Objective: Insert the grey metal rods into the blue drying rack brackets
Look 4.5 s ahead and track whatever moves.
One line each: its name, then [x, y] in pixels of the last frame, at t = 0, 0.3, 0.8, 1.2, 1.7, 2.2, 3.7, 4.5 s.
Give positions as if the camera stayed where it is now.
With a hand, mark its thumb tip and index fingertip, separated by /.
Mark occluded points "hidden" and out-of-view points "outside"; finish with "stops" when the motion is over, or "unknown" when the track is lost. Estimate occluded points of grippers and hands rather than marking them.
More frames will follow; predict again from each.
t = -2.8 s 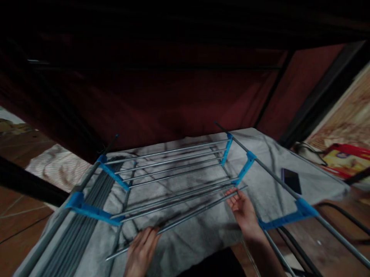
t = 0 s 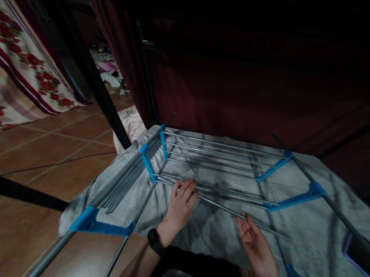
grey metal rod: [215, 205] [214, 189] [229, 169] [241, 177] [223, 189] [235, 195] [200, 181] [203, 196]
left hand: [192, 197]/[201, 192] [188, 181]/[172, 168] [214, 201]/[216, 185] [224, 197]/[227, 197] [218, 194]/[224, 188] [213, 195]/[217, 189] [212, 213]/[225, 208] [198, 198]/[202, 197]
right hand: [247, 219]/[248, 215] [246, 210]/[248, 206] [224, 199]/[226, 194] [220, 198]/[215, 197] [236, 203]/[233, 195] [239, 197]/[238, 191] [228, 194]/[218, 183] [232, 209]/[226, 198]

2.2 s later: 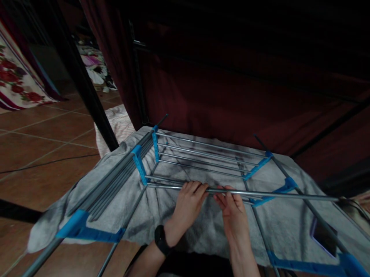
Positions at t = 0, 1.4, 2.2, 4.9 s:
grey metal rod: [225, 192] [194, 180] [195, 195] [201, 203]
left hand: [206, 193]/[209, 188] [206, 209]/[218, 203] [190, 198]/[194, 197] unknown
right hand: [229, 192]/[228, 188] [219, 191]/[211, 181] [222, 206]/[217, 196] [245, 208]/[245, 209]

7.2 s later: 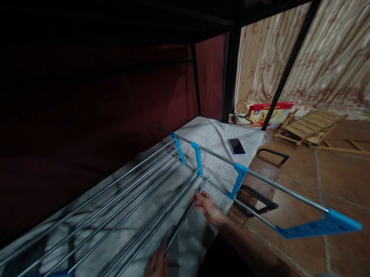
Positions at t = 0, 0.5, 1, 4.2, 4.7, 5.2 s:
grey metal rod: [182, 223] [180, 225] [179, 226] [163, 248] [152, 253] [156, 234]
right hand: [196, 191]/[195, 194] [216, 191]/[211, 182] [214, 198]/[208, 188] unknown

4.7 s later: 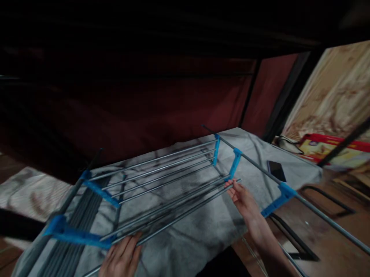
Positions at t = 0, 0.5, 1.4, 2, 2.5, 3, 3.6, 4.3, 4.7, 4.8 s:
grey metal rod: [179, 219] [187, 207] [194, 209] [181, 211] [172, 215] [156, 184] [210, 178] [162, 189] [176, 202] [180, 202]
left hand: [136, 249]/[144, 238] [155, 240]/[157, 230] [134, 240]/[140, 231] [123, 231]/[118, 222] [153, 218]/[151, 206] [170, 185]/[157, 169] [210, 196]/[209, 187] [195, 203]/[199, 201] [190, 201]/[196, 191] [188, 202]/[193, 193]
right hand: [234, 182]/[235, 183] [220, 183]/[219, 180] [218, 199]/[218, 198] [213, 201]/[212, 198] [201, 205]/[200, 202] [204, 209]/[202, 206] [193, 215]/[189, 201] [203, 192]/[195, 184] [208, 192]/[198, 187] [209, 193]/[199, 188]

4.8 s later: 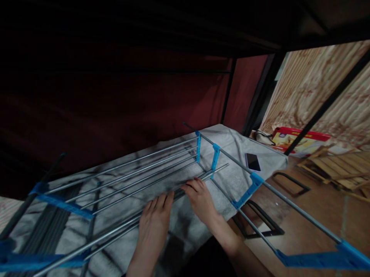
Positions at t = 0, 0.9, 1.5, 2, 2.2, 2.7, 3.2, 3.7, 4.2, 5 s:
grey metal rod: [159, 204] [170, 215] [162, 221] [165, 211] [161, 213] [166, 212] [164, 215] [166, 214] [159, 213] [183, 181]
left hand: [167, 203]/[173, 193] [169, 221]/[172, 211] [170, 218]/[173, 206] [154, 230]/[153, 222] [146, 237]/[144, 235] [119, 253]/[124, 245] [119, 253]/[125, 251] [139, 235]/[142, 231] [135, 222]/[138, 223] [137, 218]/[143, 202]
right hand: [189, 191]/[178, 187] [206, 177]/[204, 179] [185, 189]/[181, 193] [183, 188]/[187, 187] [179, 193]/[182, 188] [186, 194]/[192, 192] [188, 198]/[192, 197] [189, 199]/[190, 197] [183, 211]/[181, 199] [184, 194]/[185, 184]

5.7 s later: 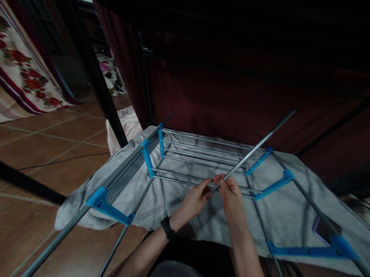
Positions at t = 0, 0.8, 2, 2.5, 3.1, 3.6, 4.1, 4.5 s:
grey metal rod: [224, 179] [237, 160] [196, 198] [201, 203] [203, 200] [206, 205] [202, 201] [196, 198]
left hand: [210, 195]/[214, 181] [213, 193]/[218, 192] [184, 201]/[190, 197] [184, 203]/[192, 197] [179, 199]/[181, 198] [178, 200]/[182, 196] [175, 198]/[180, 193] [168, 195]/[169, 192]
right hand: [221, 180]/[221, 177] [229, 176]/[227, 168] [241, 213]/[246, 212] [239, 215]/[236, 211] [243, 210]/[242, 204] [251, 210]/[246, 211] [249, 210]/[245, 211] [251, 205]/[251, 208]

